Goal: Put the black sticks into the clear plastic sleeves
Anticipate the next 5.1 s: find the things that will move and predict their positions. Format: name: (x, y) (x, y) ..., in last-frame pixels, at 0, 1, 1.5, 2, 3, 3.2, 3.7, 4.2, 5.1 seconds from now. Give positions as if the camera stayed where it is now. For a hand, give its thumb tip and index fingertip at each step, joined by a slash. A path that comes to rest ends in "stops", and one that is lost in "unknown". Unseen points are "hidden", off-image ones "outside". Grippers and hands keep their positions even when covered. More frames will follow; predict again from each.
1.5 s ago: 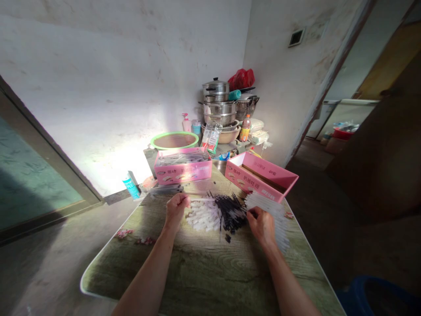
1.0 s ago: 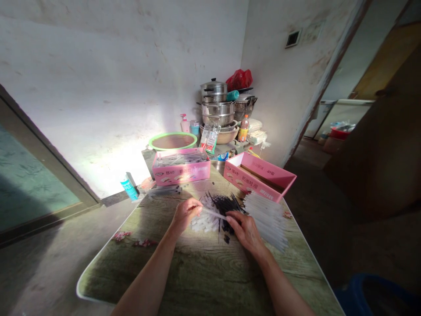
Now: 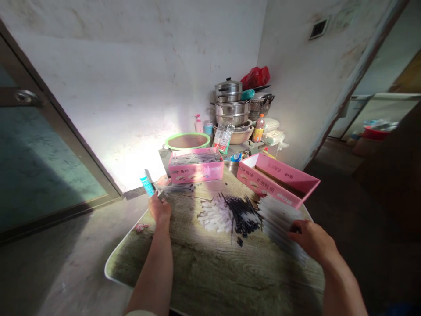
bunch of clear sleeves with dark sticks: (178, 189) (178, 189) (178, 189) (181, 196) (185, 200) stops
clear plastic sleeve: hidden hidden hidden hidden hidden (217, 205) (226, 211) (226, 212) (228, 214)
left hand: (163, 199)/(158, 191) (193, 200)/(194, 198) (187, 190)/(188, 182) (193, 200)/(194, 193) (193, 203)/(194, 203) (211, 208)/(213, 207) (216, 209)/(215, 196) (213, 209)/(214, 207) (214, 209)/(215, 208)
right hand: (290, 232)/(292, 234) (268, 215)/(267, 219) (264, 216)/(264, 221) (263, 216)/(263, 222) (249, 217)/(247, 221) (245, 217)/(242, 226) stops

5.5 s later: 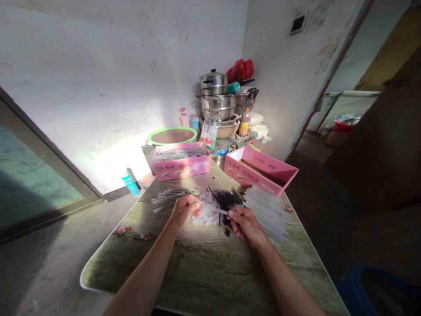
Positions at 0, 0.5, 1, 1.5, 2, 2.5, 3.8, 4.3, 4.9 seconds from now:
clear plastic sleeve: (214, 209) (214, 209) (213, 210) (213, 209) (206, 202) (211, 205) (253, 195) hidden hidden
left hand: (200, 204)/(200, 204) (199, 204)/(199, 205) (200, 205)/(199, 206) (199, 204)/(198, 205) (192, 199)/(191, 200) (196, 201)/(195, 202) (202, 204)/(202, 205) (192, 201)/(196, 198) (171, 198)/(173, 196)
right hand: (230, 211)/(230, 219) (228, 214)/(229, 218) (228, 214)/(229, 220) (228, 214)/(229, 220) (234, 209)/(234, 214) (233, 208)/(235, 218) (257, 199)/(256, 204) (268, 207)/(270, 208) (250, 203)/(250, 203)

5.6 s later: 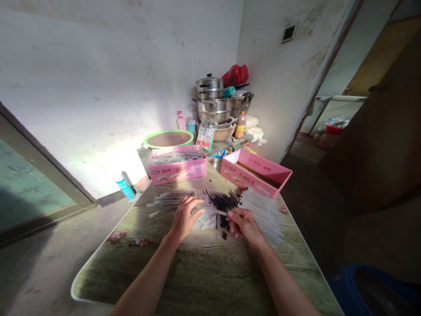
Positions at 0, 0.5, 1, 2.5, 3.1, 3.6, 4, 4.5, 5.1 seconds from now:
clear plastic sleeve: (212, 210) (213, 209) (211, 211) (209, 208) (205, 204) (211, 211) stops
left hand: (202, 209)/(205, 204) (198, 208)/(199, 205) (197, 207)/(197, 209) (194, 205)/(194, 208) (191, 201)/(190, 205) (196, 206)/(199, 207) (197, 203)/(195, 213) (195, 203)/(198, 205) (195, 200)/(195, 207)
right hand: (229, 211)/(228, 220) (231, 209)/(229, 220) (228, 213)/(227, 222) (229, 212)/(226, 214) (234, 209)/(232, 214) (227, 213)/(225, 223) (225, 215)/(226, 223) (226, 213)/(223, 226) (222, 219)/(224, 230)

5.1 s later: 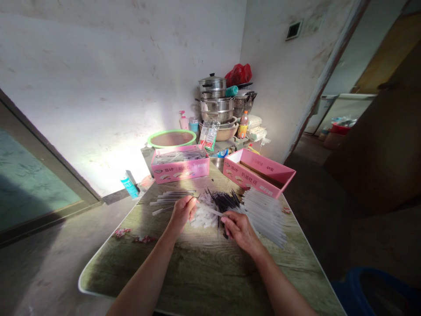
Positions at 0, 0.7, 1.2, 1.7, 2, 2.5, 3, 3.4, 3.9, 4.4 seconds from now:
clear plastic sleeve: (211, 210) (241, 199) (258, 205) hidden hidden hidden hidden hidden hidden hidden
left hand: (197, 199)/(197, 206) (189, 197)/(192, 199) (200, 210)/(204, 207) (177, 199)/(180, 197) (175, 207)/(177, 206) (205, 210)/(207, 209) (203, 206)/(202, 194) (200, 205)/(202, 203) (199, 205)/(199, 208) (199, 205)/(198, 208)
right hand: (224, 218)/(225, 229) (244, 205)/(240, 205) (264, 209)/(263, 204) (254, 204)/(255, 202) (249, 205)/(249, 204) (229, 210)/(227, 220) (233, 209)/(231, 217) (233, 209)/(230, 218) (228, 217)/(229, 224) (227, 218)/(229, 222)

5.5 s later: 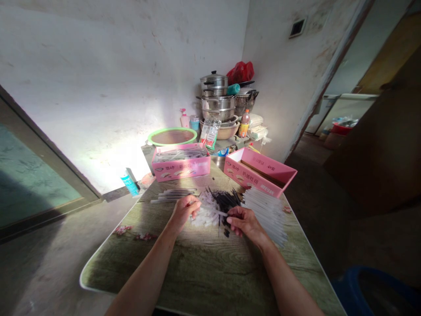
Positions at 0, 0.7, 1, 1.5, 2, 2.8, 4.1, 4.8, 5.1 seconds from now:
clear plastic sleeve: (214, 211) (213, 210) (208, 204) (214, 208) (243, 204) (214, 209) (262, 201) hidden hidden
left hand: (201, 203)/(199, 206) (200, 203)/(199, 206) (195, 199)/(194, 204) (200, 202)/(200, 205) (179, 193)/(178, 195) (203, 203)/(205, 206) (203, 210)/(206, 206) (174, 203)/(175, 202) (185, 199)/(187, 198)
right hand: (228, 217)/(229, 219) (229, 216)/(230, 221) (235, 210)/(233, 215) (231, 210)/(229, 220) (243, 205)/(243, 211) (228, 213)/(228, 224) (267, 205)/(268, 200) (249, 205)/(249, 200) (240, 206)/(238, 207)

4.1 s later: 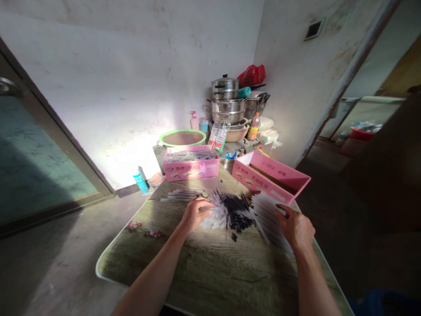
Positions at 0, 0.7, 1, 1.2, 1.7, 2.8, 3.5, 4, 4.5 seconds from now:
clear plastic sleeve: hidden hidden hidden (219, 205) (224, 207) (225, 212) (224, 212) (224, 213) (219, 205)
left hand: (211, 211)/(214, 208) (182, 203)/(184, 202) (194, 199)/(196, 199) (212, 209)/(214, 208) (211, 208)/(212, 198) (210, 208)/(210, 209) (210, 208)/(210, 209) (210, 208)/(210, 209) (204, 203)/(204, 204)
right hand: (277, 211)/(278, 206) (258, 209)/(258, 205) (249, 211)/(246, 211) (242, 212)/(237, 220) (244, 212)/(241, 219) (242, 214)/(240, 225) (240, 216)/(239, 223) (239, 219)/(240, 223) (244, 213)/(243, 217)

